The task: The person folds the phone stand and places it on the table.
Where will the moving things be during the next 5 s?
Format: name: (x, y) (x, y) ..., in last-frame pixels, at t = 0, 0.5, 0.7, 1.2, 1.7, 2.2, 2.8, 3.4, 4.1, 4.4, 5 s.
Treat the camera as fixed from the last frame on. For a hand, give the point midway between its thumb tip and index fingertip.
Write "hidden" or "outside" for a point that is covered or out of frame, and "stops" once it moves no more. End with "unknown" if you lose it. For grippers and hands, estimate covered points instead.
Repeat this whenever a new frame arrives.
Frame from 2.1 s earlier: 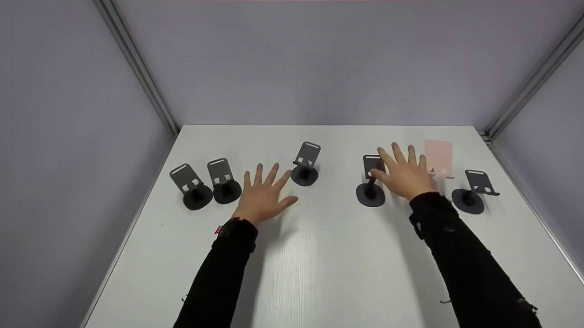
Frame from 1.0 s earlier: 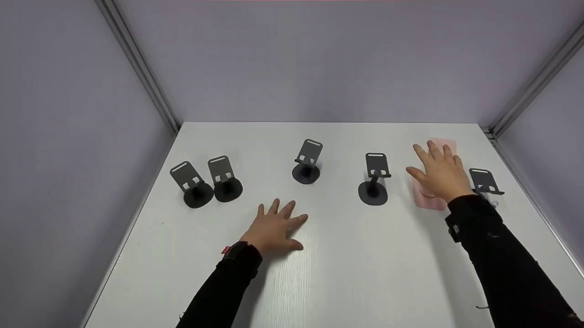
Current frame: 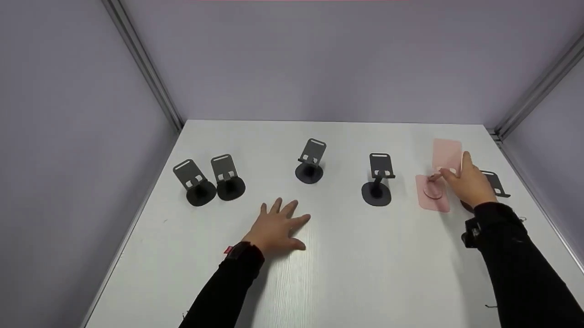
pink folding phone stand: (440, 174) (440, 174) (440, 174) (439, 173) (438, 181) (437, 182) (437, 183) (433, 193) (430, 198) (431, 184) (433, 155)
right hand: (453, 160) (451, 168) (452, 170) (452, 178) (452, 178) (453, 161) (452, 162) (456, 160) (451, 164) (453, 154) (459, 122)

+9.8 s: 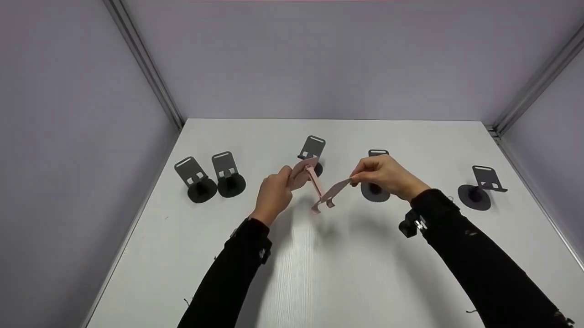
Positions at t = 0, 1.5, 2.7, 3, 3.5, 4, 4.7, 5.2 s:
pink folding phone stand: (318, 186) (332, 194) (334, 196) (332, 195) (327, 191) stops
left hand: (290, 183) (303, 185) (307, 188) (307, 185) (301, 182) (298, 179) (301, 180) (304, 180)
right hand: (350, 180) (343, 180) (340, 183) (338, 184) (339, 197) (340, 206) stops

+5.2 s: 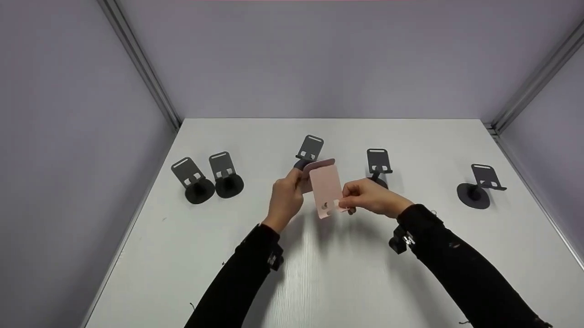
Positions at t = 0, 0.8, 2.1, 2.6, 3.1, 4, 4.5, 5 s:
pink folding phone stand: (324, 187) (328, 187) (332, 189) (333, 194) (336, 197) (366, 225) (379, 239) (382, 241)
left hand: (302, 180) (311, 183) (321, 187) (322, 191) (323, 195) (292, 207) (277, 215) (274, 217)
right hand: (341, 205) (342, 205) (339, 201) (345, 201) (348, 200) (379, 223) (392, 236) (395, 238)

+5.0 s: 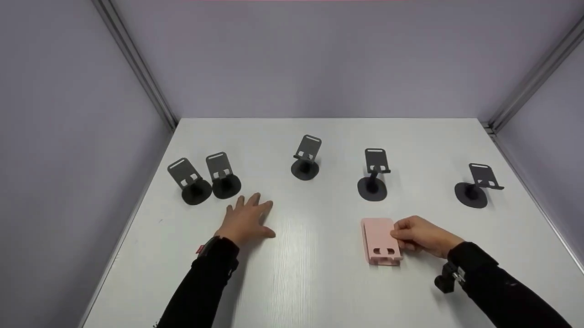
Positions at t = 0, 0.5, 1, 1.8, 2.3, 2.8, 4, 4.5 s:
black phone stand with round base: (223, 176) (223, 176) (223, 176) (223, 176) (223, 176) (223, 176) (234, 185) (234, 186)
right hand: (393, 238) (394, 239) (394, 239) (401, 216) stops

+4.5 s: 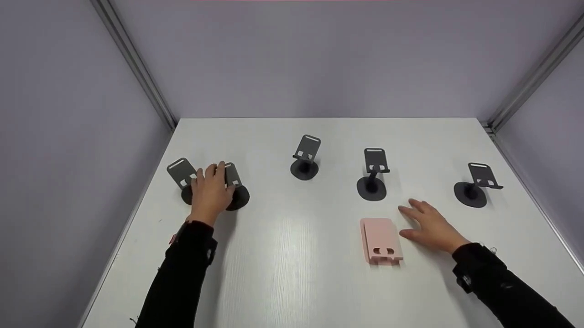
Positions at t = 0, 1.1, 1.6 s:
black phone stand with round base: (234, 186) (244, 190) (268, 190)
left hand: (225, 174) (237, 176) (264, 177)
right hand: (400, 220) (400, 220) (399, 207)

